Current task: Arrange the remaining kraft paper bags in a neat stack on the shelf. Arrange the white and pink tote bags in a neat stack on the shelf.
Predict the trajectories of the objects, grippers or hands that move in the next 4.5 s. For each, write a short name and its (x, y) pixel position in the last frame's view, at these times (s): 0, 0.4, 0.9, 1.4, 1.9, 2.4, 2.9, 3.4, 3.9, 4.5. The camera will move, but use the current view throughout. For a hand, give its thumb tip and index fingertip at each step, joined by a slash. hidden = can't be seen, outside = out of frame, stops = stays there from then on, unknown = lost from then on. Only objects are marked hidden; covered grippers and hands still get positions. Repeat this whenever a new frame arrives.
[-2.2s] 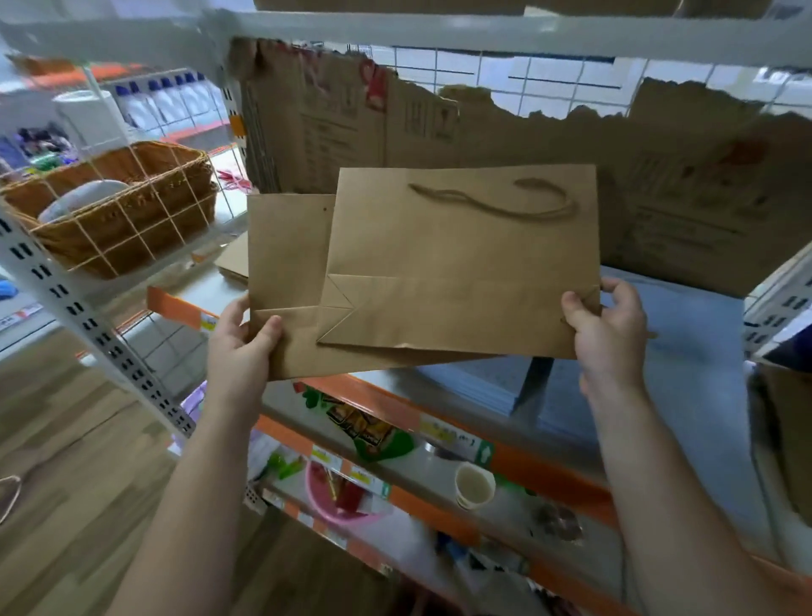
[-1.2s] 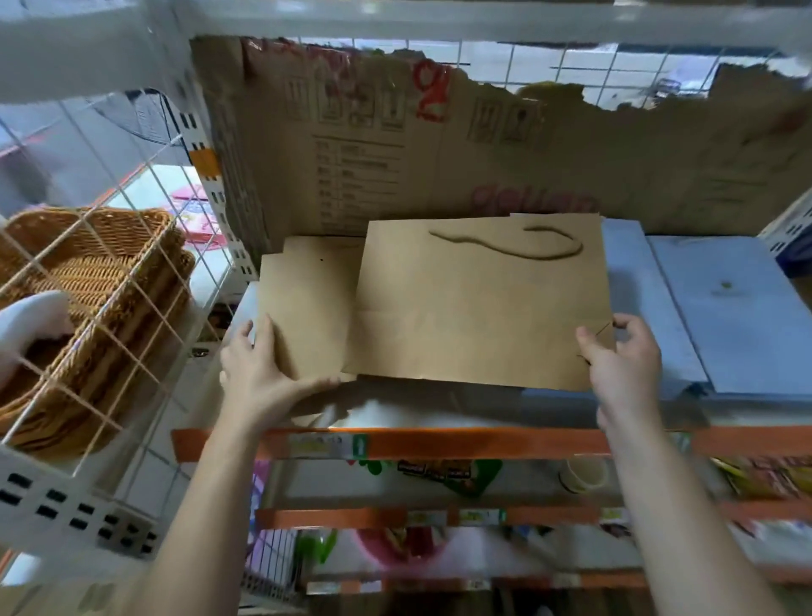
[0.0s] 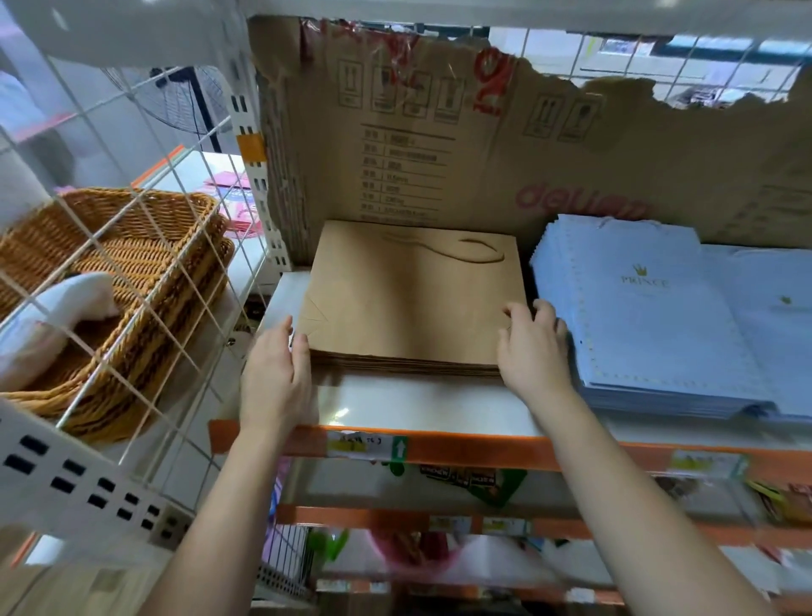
left hand: (299, 336)/(290, 319) (331, 343)/(296, 323) (406, 336)/(380, 304) (777, 365)/(751, 329) outside outside outside outside outside outside
right hand: (504, 326)/(510, 302) (466, 366)/(505, 300) (531, 328)/(546, 286) outside outside outside outside outside outside outside

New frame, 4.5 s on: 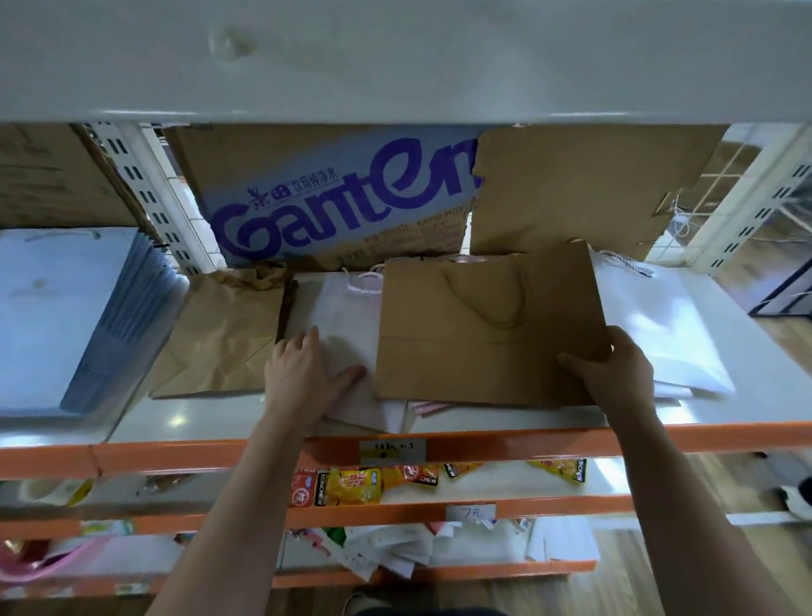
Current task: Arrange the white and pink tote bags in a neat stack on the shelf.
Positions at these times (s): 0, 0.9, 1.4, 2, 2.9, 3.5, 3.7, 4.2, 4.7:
kraft paper bag with rope handle: (492, 328) (490, 326) (492, 315) (449, 318) (97, 374) outside outside outside outside
frosted white tote bag: (345, 343) (349, 356) (354, 338) (306, 356) outside outside outside outside outside
left hand: (364, 365)/(313, 329) (339, 335)/(310, 309) (317, 310)/(312, 306) (249, 333)/(248, 336) outside outside outside outside outside
right hand: (559, 354)/(586, 337) (559, 350)/(578, 336) (579, 337)/(586, 339) (547, 340)/(551, 325) (157, 402)/(138, 396) outside outside outside outside

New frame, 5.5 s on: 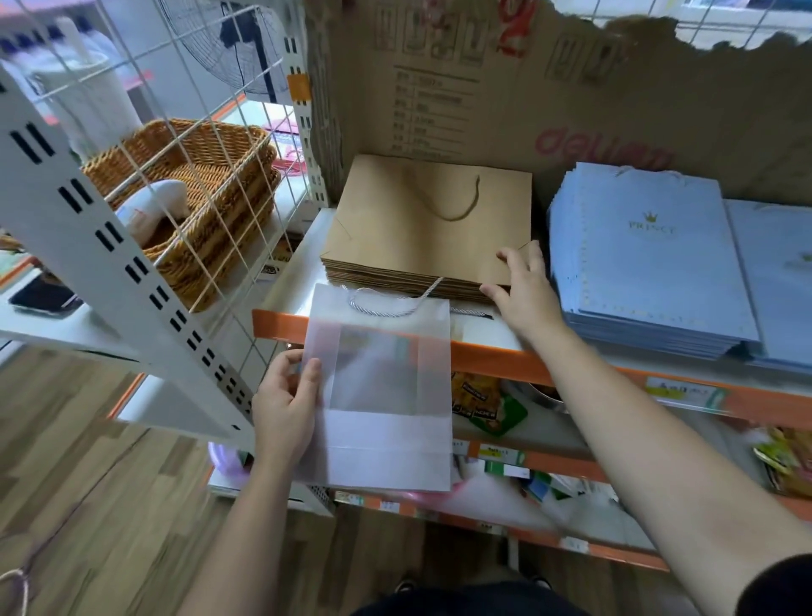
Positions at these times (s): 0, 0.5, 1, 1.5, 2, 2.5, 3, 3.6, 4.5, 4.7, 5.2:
frosted white tote bag: (378, 385) (371, 368) (530, 322) outside outside outside outside outside stops
left hand: (314, 360)/(318, 363) (301, 343)/(308, 346) (448, 284)/(451, 290) (799, 325)/(795, 324) outside outside outside outside outside outside outside
right hand: (485, 284)/(498, 253) (517, 338)/(509, 332) (620, 377)/(610, 367) outside outside outside outside outside outside outside outside

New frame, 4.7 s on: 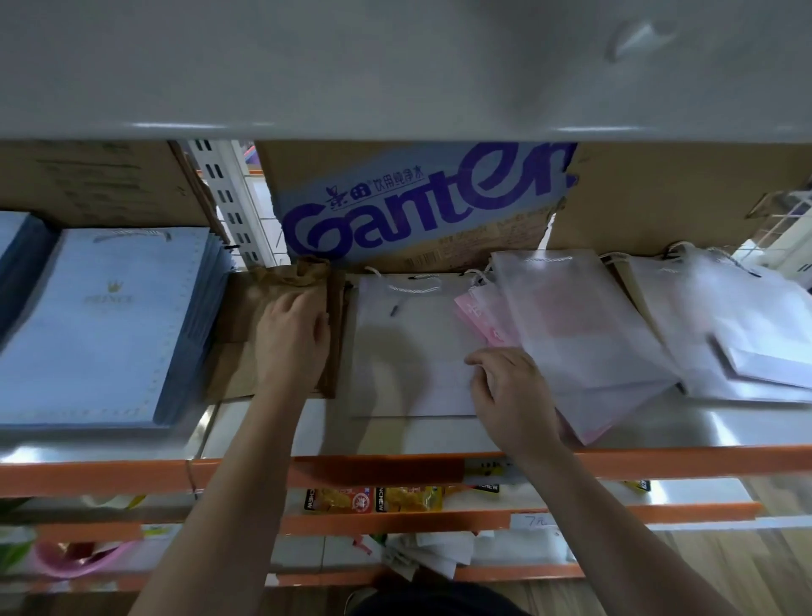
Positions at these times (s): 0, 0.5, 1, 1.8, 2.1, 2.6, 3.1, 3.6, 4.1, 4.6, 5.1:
frosted white tote bag: (412, 343) (412, 343) (412, 343) (409, 344) (395, 342) (386, 345) stops
small crumpled kraft bag: (260, 333) (288, 330) (288, 332) (265, 329) stops
frosted white tote bag: (577, 320) (577, 320) (577, 320) (577, 320) (577, 320) (577, 320) (573, 326) (581, 329) (607, 333) (641, 310) (580, 302)
frosted white tote bag: (759, 324) (759, 324) (759, 324) (759, 324) (759, 324) (759, 324) (763, 318) (755, 328) (779, 342) (800, 346) (774, 307)
left hand: (323, 314)/(322, 295) (275, 340)/(229, 321) (266, 345)/(239, 314) (387, 370)/(374, 328) (377, 367)/(368, 327) (522, 337)/(504, 317) (560, 357)/(523, 356) (550, 369)/(541, 362) (574, 368)/(557, 350) (602, 325)/(591, 321) (529, 322)/(524, 319)
right hand: (478, 370)/(466, 360) (324, 350)/(332, 321) (306, 353)/(320, 318) (444, 377)/(456, 348) (442, 372)/(447, 343) (668, 354)/(655, 338) (789, 351)/(796, 345) (772, 363)/outside (809, 380)/outside outside outside

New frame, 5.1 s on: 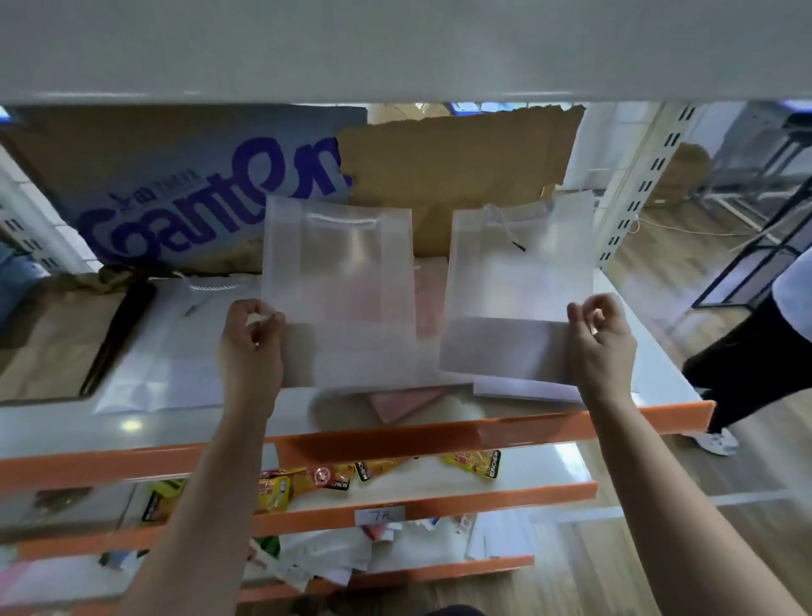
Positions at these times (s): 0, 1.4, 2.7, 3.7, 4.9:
frosted white tote bag: (340, 292) (144, 340) hidden hidden hidden
frosted white tote bag: (520, 290) (254, 314) (196, 334) stops
frosted white tote bag: (425, 362) (425, 362) (425, 362) (425, 362) (428, 303)
frosted white tote bag: (520, 387) (520, 387) (520, 387) (520, 387) (519, 337)
left hand: (277, 313)/(269, 309) (104, 358)/(95, 344) (135, 357)/(128, 325) (280, 327)/(285, 304) (330, 313)/(323, 307)
right hand: (571, 306)/(579, 318) (301, 316)/(297, 315) (186, 404)/(233, 348) (387, 333)/(396, 324) (547, 366)/(578, 336)

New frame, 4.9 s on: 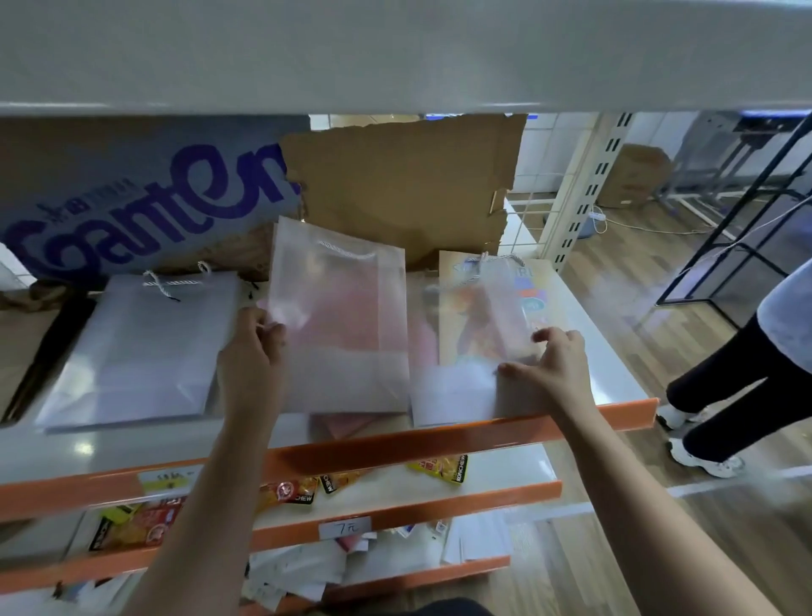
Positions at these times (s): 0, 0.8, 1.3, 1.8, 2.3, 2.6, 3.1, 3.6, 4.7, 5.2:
frosted white tote bag: (340, 318) (144, 345) (124, 349) hidden hidden hidden hidden hidden hidden hidden
frosted white tote bag: (472, 343) (312, 335) (265, 358) (149, 333) (143, 347) (134, 346) (142, 337) stops
pink printed tote bag: (353, 423) (353, 423) (353, 423) (353, 423) (353, 423) (353, 423) (353, 423) (353, 423) (344, 343) (326, 331)
cartoon girl tote bag: (497, 305) (497, 305) (497, 305) (497, 305) (497, 305) (497, 305) (497, 305) (497, 305) (499, 324) (491, 328)
left hand: (275, 325)/(269, 318) (104, 348)/(65, 341) (108, 347)/(71, 337) outside outside outside outside (143, 344)/(146, 325) (329, 378)/(284, 375) (295, 353)/(274, 349)
right hand: (501, 370)/(531, 339) (371, 331)/(370, 335) (326, 353)/(326, 361) (196, 334)/(207, 338) (185, 355)/(198, 352) (129, 421)/(172, 378) (128, 415)/(177, 353) (278, 352)/(286, 343) (511, 364)/(563, 377) (533, 372)/(540, 369)

